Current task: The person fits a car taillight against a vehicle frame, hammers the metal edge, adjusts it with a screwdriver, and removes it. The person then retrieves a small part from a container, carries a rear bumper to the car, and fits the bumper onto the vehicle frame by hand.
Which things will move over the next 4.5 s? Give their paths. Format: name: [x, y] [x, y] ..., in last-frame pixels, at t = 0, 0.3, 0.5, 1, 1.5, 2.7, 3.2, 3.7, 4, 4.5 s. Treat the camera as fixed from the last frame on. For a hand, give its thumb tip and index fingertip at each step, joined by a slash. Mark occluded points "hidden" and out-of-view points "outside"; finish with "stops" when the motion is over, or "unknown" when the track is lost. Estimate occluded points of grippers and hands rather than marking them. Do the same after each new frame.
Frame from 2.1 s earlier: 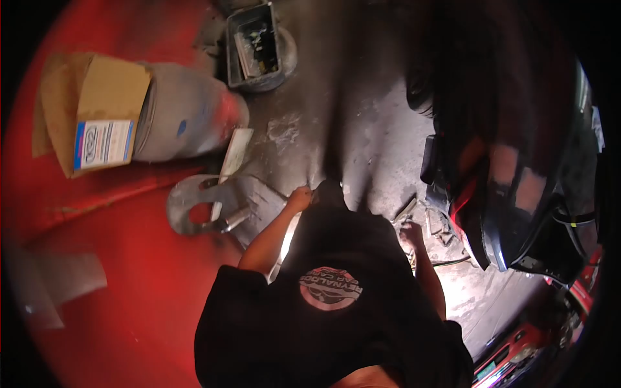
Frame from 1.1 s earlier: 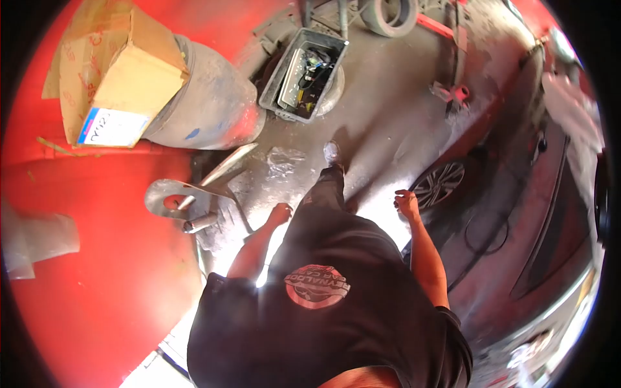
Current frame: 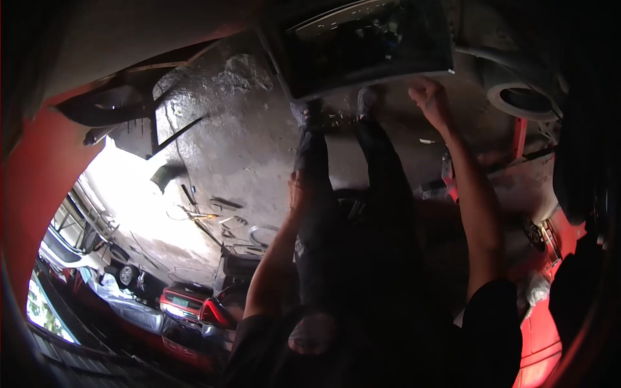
left hand: [311, 183]/[304, 172] [340, 164]/[335, 153] [357, 143]/[356, 139] [355, 114]/[358, 115] [352, 109]/[357, 110] [350, 102]/[357, 106] stops
right hand: [411, 92]/[408, 86] [372, 59]/[368, 55] [357, 56]/[354, 52] [347, 55]/[339, 47] [334, 49]/[331, 43] [318, 61]/[310, 57] [325, 53]/[320, 50] [311, 67]/[310, 64] [317, 54]/[316, 51] [323, 59]/[322, 57]

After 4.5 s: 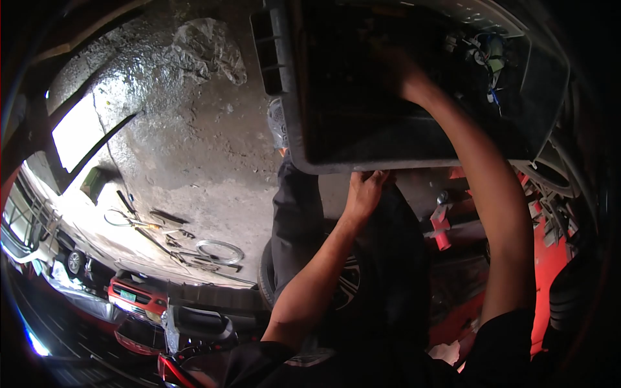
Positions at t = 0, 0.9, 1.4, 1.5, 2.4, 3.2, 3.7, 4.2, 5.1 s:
gray plastic parts bin: [412, 80] [412, 80] [420, 74] [424, 71] [357, 111] [351, 100] [349, 99] [337, 106] [340, 102]
left hand: [383, 164]/[389, 163] [373, 161]/[375, 155] [405, 165]/[403, 148] [415, 164]/[410, 143] [334, 183]/[345, 173] [331, 176]/[343, 169] [338, 178]/[349, 172] [339, 181]/[350, 177] [349, 185]/[359, 180]
right hand: [367, 65]/[364, 59] [398, 90]/[388, 75] [487, 166]/[492, 136] [494, 159]/[488, 127] [398, 206]/[385, 185] [373, 79]/[355, 61] [264, 74]/[264, 64] [248, 72]/[247, 59] [292, 74]/[278, 66]

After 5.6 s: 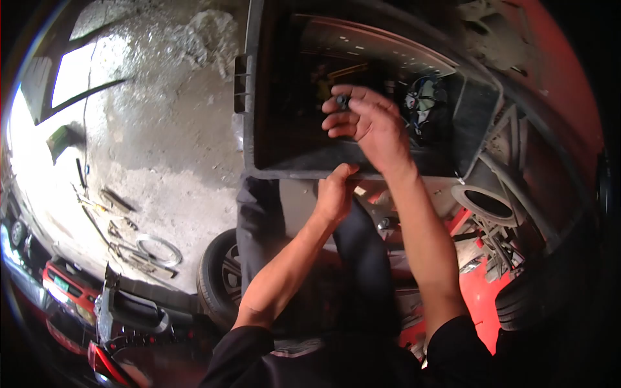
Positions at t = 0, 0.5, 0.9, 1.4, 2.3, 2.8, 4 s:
gray plastic parts bin: [369, 92] [402, 99] [402, 99] [402, 99] hidden hidden hidden
small dark fastener: [342, 101] [388, 195] [280, 300] [143, 365] [55, 335] [61, 348] outside
left hand: [349, 167]/[358, 165] [374, 189]/[378, 185] [273, 287]/[298, 281] [132, 349]/[141, 363] [57, 337]/[57, 334] [63, 353]/[62, 349] outside
right hand: [358, 101]/[336, 90] [400, 206]/[385, 194] [292, 323]/[278, 314] [148, 380]/[141, 372] [53, 337]/[52, 331] [57, 346]/[58, 342] outside

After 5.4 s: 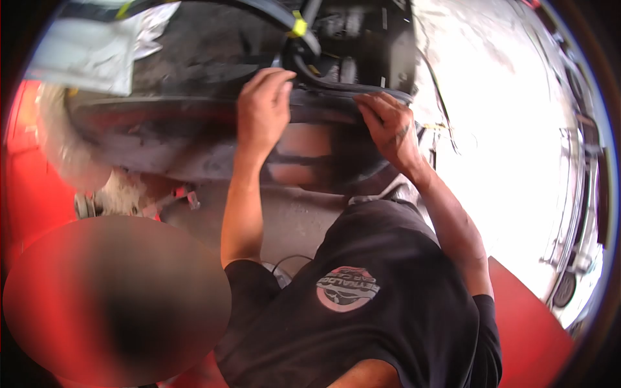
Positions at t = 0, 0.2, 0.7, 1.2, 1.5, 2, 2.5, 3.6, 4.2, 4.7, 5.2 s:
left hand: [284, 85]/[288, 74] [285, 78]/[287, 69] [457, 211]/[459, 209] [432, 205]/[430, 206] [483, 182]/[478, 182] [557, 155]/[556, 157] [558, 187]/[556, 190] [585, 183]/[583, 185] [589, 191]/[587, 191] unknown
right hand: [365, 108]/[361, 98] [427, 158]/[424, 149] [445, 258]/[442, 258] [487, 251]/[483, 248] [525, 232]/[523, 230] [526, 243]/[524, 241] [558, 256]/[557, 253] [578, 233]/[576, 232] unknown

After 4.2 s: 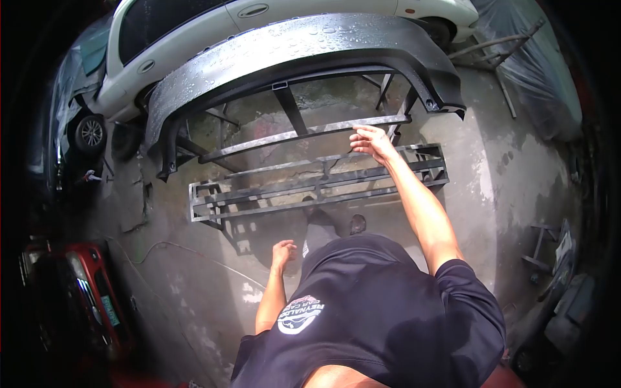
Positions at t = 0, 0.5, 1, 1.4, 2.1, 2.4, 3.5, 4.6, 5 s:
dark gray rear bumper: [296, 48] [296, 48] [296, 48] [232, 58] [223, 21] outside outside outside outside
left hand: [290, 246]/[292, 242] [203, 120]/[208, 119] [193, 109]/[201, 108] [176, 94]/[182, 88] [172, 55]/[172, 54] [127, 50]/[126, 42] outside outside/[291, 385] outside
right hand: [359, 131]/[354, 128] [340, 67]/[346, 74] [338, 60]/[352, 69] [347, 46]/[344, 49] [347, 5]/[344, 5] outside [70, 246]/[68, 253] outside outside

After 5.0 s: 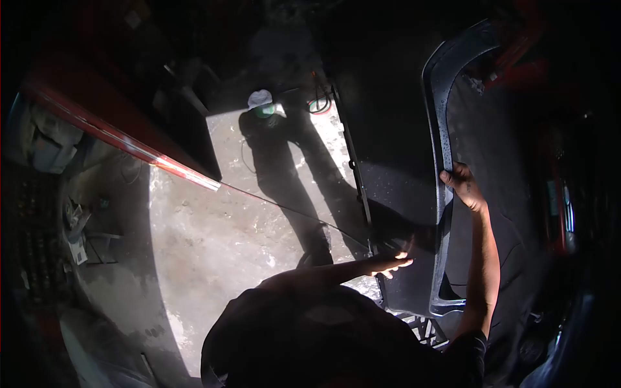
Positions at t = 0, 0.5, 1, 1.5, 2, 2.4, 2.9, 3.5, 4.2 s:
dark gray rear bumper: [403, 165] [350, 108] [369, 50] [359, 40] [351, 27] [362, 21] [361, 15] [353, 17] [350, 15]
left hand: [410, 261]/[406, 252] [379, 100]/[403, 71] [370, 33]/[357, 28] [334, 14]/[329, 12] [324, 9]/[320, 7] [334, 16]/[330, 10] [336, 11]/[333, 7] [326, 11]/[323, 7] [325, 10]/[323, 6]
right hand: [440, 175]/[438, 174] [382, 93]/[375, 93] [371, 39]/[371, 43] [405, 63]/[401, 56] [392, 37]/[390, 34] [394, 25]/[391, 21] [389, 18]/[388, 15] [381, 16]/[379, 12] [376, 15]/[375, 11]

